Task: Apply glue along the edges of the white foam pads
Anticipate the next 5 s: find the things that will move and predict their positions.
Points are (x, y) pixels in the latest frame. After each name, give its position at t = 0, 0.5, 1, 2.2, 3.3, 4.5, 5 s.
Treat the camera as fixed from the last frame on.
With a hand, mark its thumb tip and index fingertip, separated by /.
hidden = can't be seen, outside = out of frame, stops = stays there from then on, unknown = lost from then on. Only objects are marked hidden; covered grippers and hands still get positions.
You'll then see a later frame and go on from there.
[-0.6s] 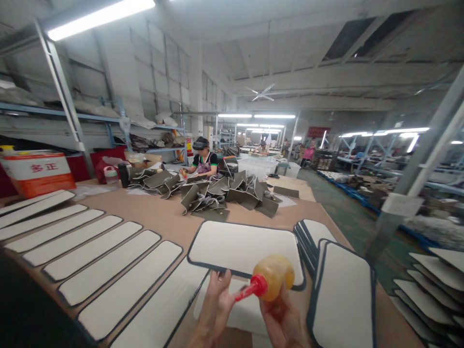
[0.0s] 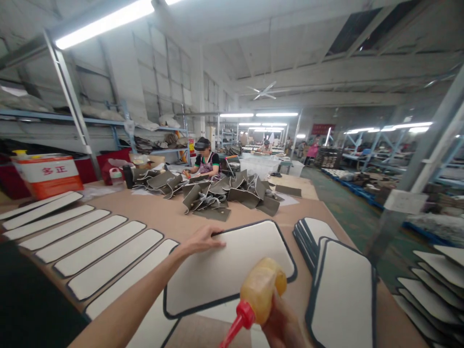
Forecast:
glue bottle with red nozzle: (260, 290) (332, 270) (335, 251) (345, 269) (341, 275) (304, 276) (289, 278)
white foam pad with dark border: (228, 267) (201, 275) (194, 287) (193, 295) (192, 293) (198, 294) (192, 297)
left hand: (227, 245)/(229, 237) (201, 245)/(213, 240) (199, 252)/(213, 247) (199, 258)/(215, 255) (192, 258)/(207, 249) (192, 269)/(200, 265) (188, 266)/(195, 263)
right hand: (272, 288)/(259, 281) (349, 273)/(342, 257) (343, 256)/(342, 238) (352, 272)/(344, 244) (346, 280)/(351, 261) (305, 281)/(313, 271) (290, 281)/(295, 268)

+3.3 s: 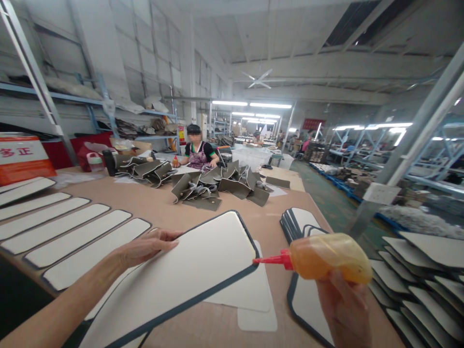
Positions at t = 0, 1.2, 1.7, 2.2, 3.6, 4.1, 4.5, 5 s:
glue bottle with red nozzle: (325, 258) (291, 261) (277, 262) (272, 268) (261, 289) (268, 237) (277, 235) (276, 245)
white foam pad with dark border: (181, 280) (187, 280) (181, 283) (183, 287) (197, 253) (198, 261) (196, 266) (200, 267)
left hand: (181, 246)/(196, 238) (180, 257)/(190, 253) (177, 254)/(185, 252) (181, 252)/(185, 250) (192, 230)/(190, 231) (193, 235)/(190, 235) (193, 235)/(191, 236) (197, 236)/(194, 237)
right hand: (329, 263)/(335, 246) (292, 265)/(300, 255) (278, 265)/(283, 253) (275, 271)/(280, 258) (261, 302)/(272, 274) (269, 236)/(276, 225) (279, 234)/(283, 225) (278, 248)/(285, 235)

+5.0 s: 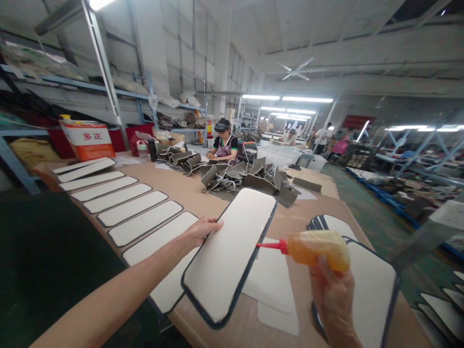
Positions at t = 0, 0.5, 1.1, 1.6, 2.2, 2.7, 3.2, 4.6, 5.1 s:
glue bottle with red nozzle: (315, 249) (302, 266) (291, 281) (303, 241) (290, 281) (302, 277) (319, 284) hidden hidden
white foam pad with dark border: (232, 253) (229, 249) (227, 243) (234, 262) (248, 253) (261, 256) (271, 263) (225, 295) (220, 292)
left hand: (230, 225)/(227, 225) (226, 223)/(223, 223) (225, 221)/(221, 221) (233, 232)/(230, 231) (241, 240)/(243, 228) (252, 244)/(255, 230) (258, 252)/(261, 235) (213, 282)/(214, 263) (205, 278)/(211, 268)
right hand: (320, 253)/(327, 241) (307, 270)/(310, 259) (295, 287)/(300, 267) (310, 247)/(320, 235) (302, 283)/(312, 266) (312, 279)/(321, 260) (334, 285)/(338, 262) unknown

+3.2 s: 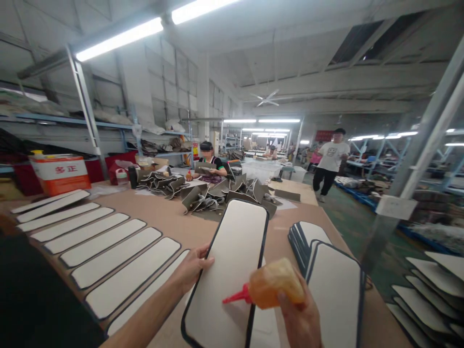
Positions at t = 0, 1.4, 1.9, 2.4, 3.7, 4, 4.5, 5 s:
glue bottle with red nozzle: (273, 284) hidden hidden (309, 321) outside outside (410, 249) (400, 252)
white foam pad with dark border: (229, 271) (149, 306) (146, 299) (168, 291) (272, 299) stops
white foam pad with dark border: (334, 293) (334, 293) (334, 293) (334, 293) (363, 299) (359, 299) (298, 277) (301, 281)
left hand: (219, 263)/(225, 246) (189, 310)/(191, 288) (180, 306)/(188, 294) (179, 311)/(190, 296) (339, 299)/(329, 277) (343, 270)/(339, 268) (304, 255)/(301, 257) (309, 263)/(308, 264)

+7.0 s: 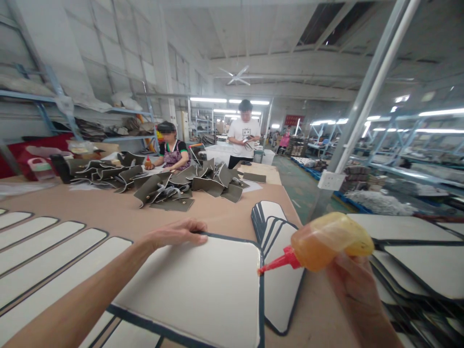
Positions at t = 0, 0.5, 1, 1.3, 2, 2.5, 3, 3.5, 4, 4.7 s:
glue bottle with red nozzle: (327, 242) (326, 251) (324, 254) (326, 253) (316, 244) (300, 240) (288, 242) (279, 247) (280, 253) (282, 260)
white foam pad with dark border: (192, 288) (185, 280) (183, 274) (179, 274) (200, 270) (197, 272) (193, 274) (187, 281) (185, 284) (192, 280)
left hand: (210, 239)/(201, 243) (203, 235)/(199, 241) (197, 233)/(194, 237) (194, 232)/(193, 235) (195, 241)/(191, 249) (189, 246)/(184, 255) (186, 245)/(184, 252) (184, 241)/(180, 250) (188, 236)/(184, 243) (195, 229)/(190, 235)
right hand: (333, 246)/(336, 225) (332, 255)/(340, 230) (332, 261)/(338, 235) (332, 258)/(336, 237) (319, 246)/(326, 237) (303, 243)/(310, 233) (291, 244)/(299, 230) (284, 248)/(286, 240) (283, 255)/(287, 243) (286, 264)/(289, 245)

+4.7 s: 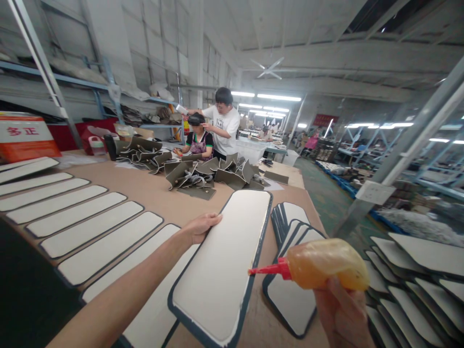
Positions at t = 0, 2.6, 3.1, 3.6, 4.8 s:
glue bottle with red nozzle: (323, 265) (317, 288) (310, 266) (286, 255) (276, 273)
white foam pad with dark border: (223, 263) hidden (229, 212) (249, 226) (227, 238)
right hand: (330, 270)/(331, 252) (306, 299)/(334, 283) (315, 271)/(319, 261) (299, 260)/(291, 256) (292, 273)/(281, 267)

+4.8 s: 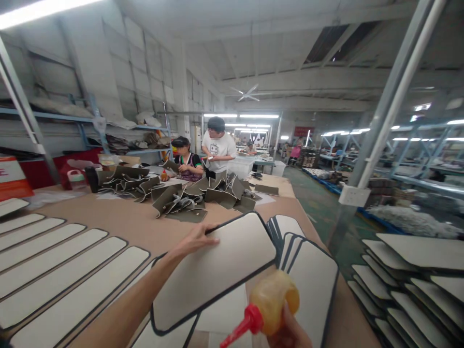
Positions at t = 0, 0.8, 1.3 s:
glue bottle with red nozzle: (271, 303) (312, 245) (333, 261)
white foam pad with dark border: (216, 269) (171, 311) (183, 314)
left hand: (221, 243)/(227, 230) (187, 275)/(211, 259) (199, 274)/(220, 260)
right hand: (286, 300)/(276, 293) (321, 250)/(318, 236) (340, 264)/(335, 238)

